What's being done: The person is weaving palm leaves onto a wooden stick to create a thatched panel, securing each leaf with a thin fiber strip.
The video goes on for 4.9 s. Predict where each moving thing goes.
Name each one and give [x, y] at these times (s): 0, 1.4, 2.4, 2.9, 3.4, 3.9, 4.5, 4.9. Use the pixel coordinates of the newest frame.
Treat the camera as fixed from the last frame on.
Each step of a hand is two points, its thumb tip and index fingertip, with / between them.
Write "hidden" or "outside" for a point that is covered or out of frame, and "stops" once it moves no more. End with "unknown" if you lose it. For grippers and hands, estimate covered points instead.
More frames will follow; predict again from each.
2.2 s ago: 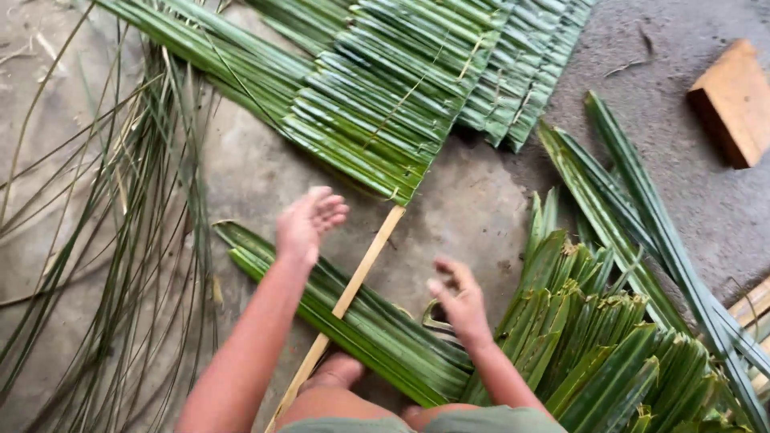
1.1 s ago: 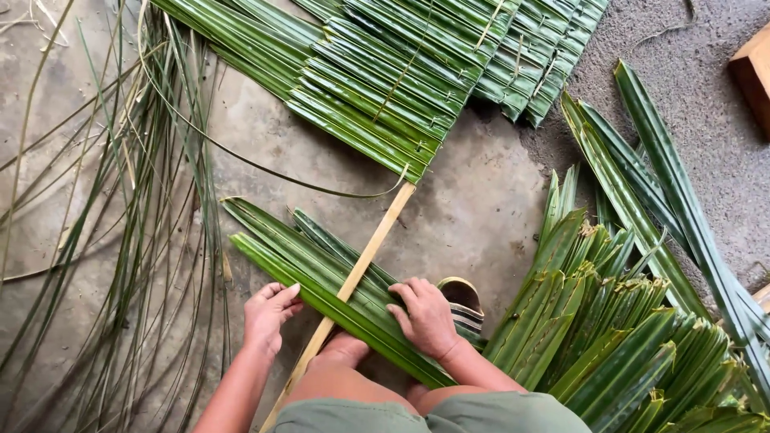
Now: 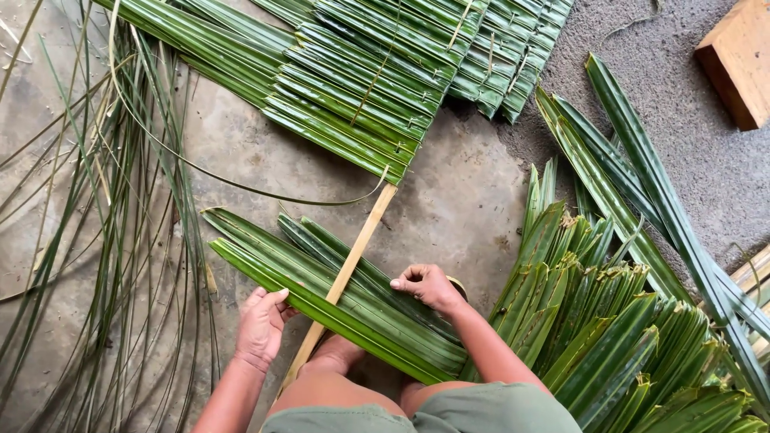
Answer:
bright green palm leaf: [327, 314] [349, 310] [354, 308] [343, 310] [356, 330] stops
dark green palm leaf: [373, 279] [400, 261] [430, 261] [367, 273] [372, 280] [308, 281] [398, 295] [374, 274]
dark green palm leaf: hidden hidden hidden hidden [359, 301] [281, 276] [410, 301] [369, 294]
left hand: [285, 291]/[271, 294] [312, 280]/[310, 269] [332, 278]/[329, 276] [320, 295]/[307, 312] [347, 284]/[335, 280] [182, 213]/[164, 250] [317, 227]/[297, 240] [341, 247]/[340, 243]
right hand: [391, 283]/[398, 286] [404, 293]/[410, 283] [430, 299]/[427, 296] [398, 302]/[396, 295] [397, 303]/[398, 300] [393, 335]/[398, 329] [523, 350]/[536, 288] [378, 258]/[378, 247]

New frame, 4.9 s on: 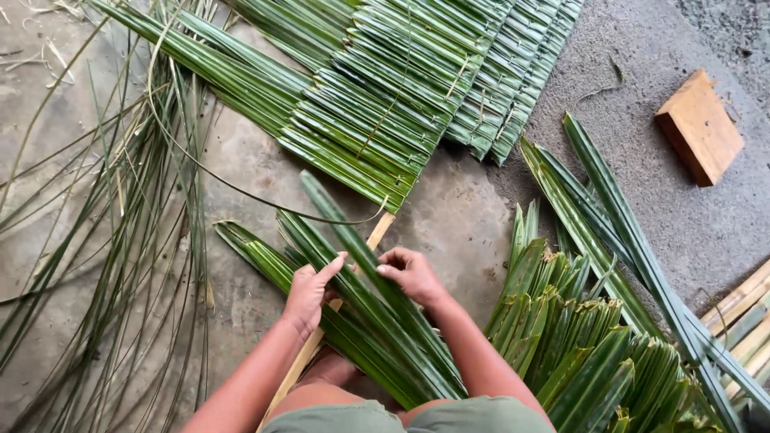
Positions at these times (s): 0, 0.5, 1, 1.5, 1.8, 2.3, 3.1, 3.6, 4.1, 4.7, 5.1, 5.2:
bright green palm leaf: [349, 337] [349, 337] [349, 337] [349, 337] [320, 311] [333, 295] [348, 296] [344, 288] [365, 258] [369, 229] stops
dark green palm leaf: [379, 277] [377, 265] [359, 279] [352, 282] [347, 282] [345, 279] [353, 280] [350, 274] [366, 243] [369, 217] stops
dark green palm leaf: [367, 307] [362, 319] [347, 335] [337, 350] [346, 352] stops
left hand: [342, 262]/[340, 259] [304, 257]/[300, 281] [288, 290]/[267, 306] [278, 269]/[252, 274] [286, 277]/[265, 295] [293, 257]/[284, 256] [315, 252]/[311, 248] [307, 246]/[302, 243] [311, 232]/[306, 234] [315, 193]/[309, 194] stops
right hand: [376, 273]/[377, 263] [381, 272]/[382, 264] [367, 289]/[364, 276] [363, 297]/[362, 285] [358, 299]/[356, 286] [351, 298]/[352, 287] [359, 290]/[364, 282] [358, 292]/[364, 283] [381, 262]/[387, 255] [390, 234]/[395, 225] [389, 229]/[392, 221] [389, 228]/[392, 221]

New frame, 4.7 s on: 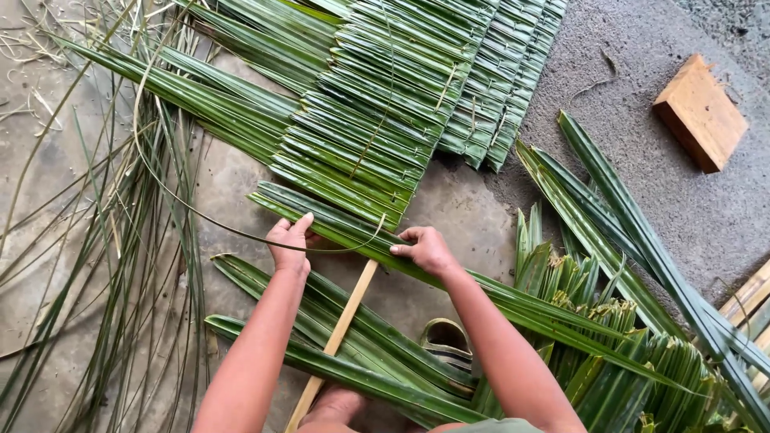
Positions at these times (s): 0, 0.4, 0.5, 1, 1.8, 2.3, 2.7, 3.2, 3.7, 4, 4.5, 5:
dark green palm leaf: [367, 236] [369, 233] [369, 233] [366, 230] [372, 233] [368, 233] [374, 235] [380, 237] [378, 236] [383, 236] [382, 236] [376, 236]
left hand: [311, 215]/[305, 216] [310, 209]/[303, 212] [310, 209]/[304, 212] [329, 214]/[325, 225] [369, 221]/[358, 234] [347, 221]/[344, 238] [365, 228]/[358, 236] [364, 229]/[356, 239] stops

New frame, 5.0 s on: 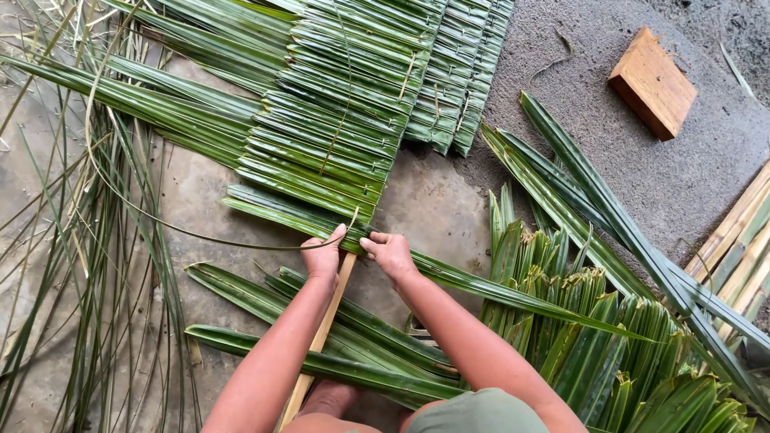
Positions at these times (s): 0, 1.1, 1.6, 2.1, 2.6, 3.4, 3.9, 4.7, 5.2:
bright green palm leaf: [351, 243] [343, 238] [343, 238] [299, 220] [265, 222] [260, 220] [264, 223] [265, 220] [269, 219]
dark green palm leaf: [355, 232] [339, 222] [333, 220] [292, 202] [271, 205] [270, 204] [271, 205] [272, 205] [276, 202]
left hand: [345, 228]/[336, 244] [345, 227]/[338, 240] [347, 225]/[341, 252] [304, 208]/[296, 218] [336, 227]/[326, 229] [348, 224]/[335, 235] [355, 220]/[341, 239] [350, 224]/[335, 241] [355, 218]/[340, 241]
right hand: [358, 240]/[369, 233] [354, 234]/[362, 228] [352, 225]/[357, 227] [351, 227]/[355, 227] [350, 230]/[356, 228] [364, 217]/[364, 221] [357, 223]/[356, 227] [353, 244]/[352, 250] [359, 236]/[355, 244]

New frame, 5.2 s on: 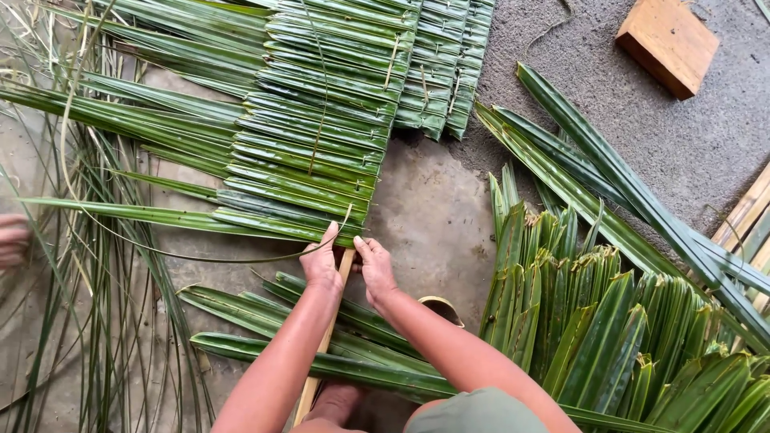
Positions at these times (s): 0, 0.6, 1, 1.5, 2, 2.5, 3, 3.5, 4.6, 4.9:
left hand: [346, 219]/[334, 243] [339, 222]/[331, 239] [338, 224]/[331, 239] [337, 223]/[330, 240] [338, 219]/[331, 240] [337, 220]/[330, 235] [336, 219]/[331, 228] [336, 220]/[326, 232] stops
right hand: [354, 236]/[351, 245] [351, 223]/[354, 219] [351, 224]/[354, 221] [354, 239]/[356, 242] [352, 235]/[353, 236] [356, 234]/[355, 225] [352, 230]/[346, 222] [355, 228]/[340, 225] [355, 219]/[357, 221] [350, 220]/[352, 223]

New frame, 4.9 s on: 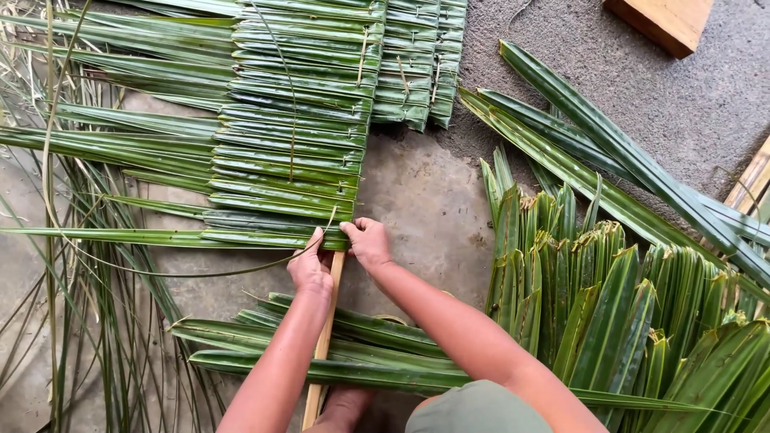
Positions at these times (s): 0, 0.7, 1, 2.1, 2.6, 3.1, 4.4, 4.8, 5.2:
bright green palm leaf: [250, 239] [250, 234] [248, 235] [245, 232] [247, 225] [248, 222] [244, 245] stops
dark green palm leaf: [255, 223] [254, 219] [253, 219] [249, 218] [253, 208] [254, 207] [250, 231] stops
left hand: [323, 223]/[315, 239] [324, 219]/[317, 240] [321, 227]/[312, 246] [333, 221]/[321, 234] [334, 224]/[312, 236] [343, 224]/[325, 228] [328, 223]/[318, 236] stops

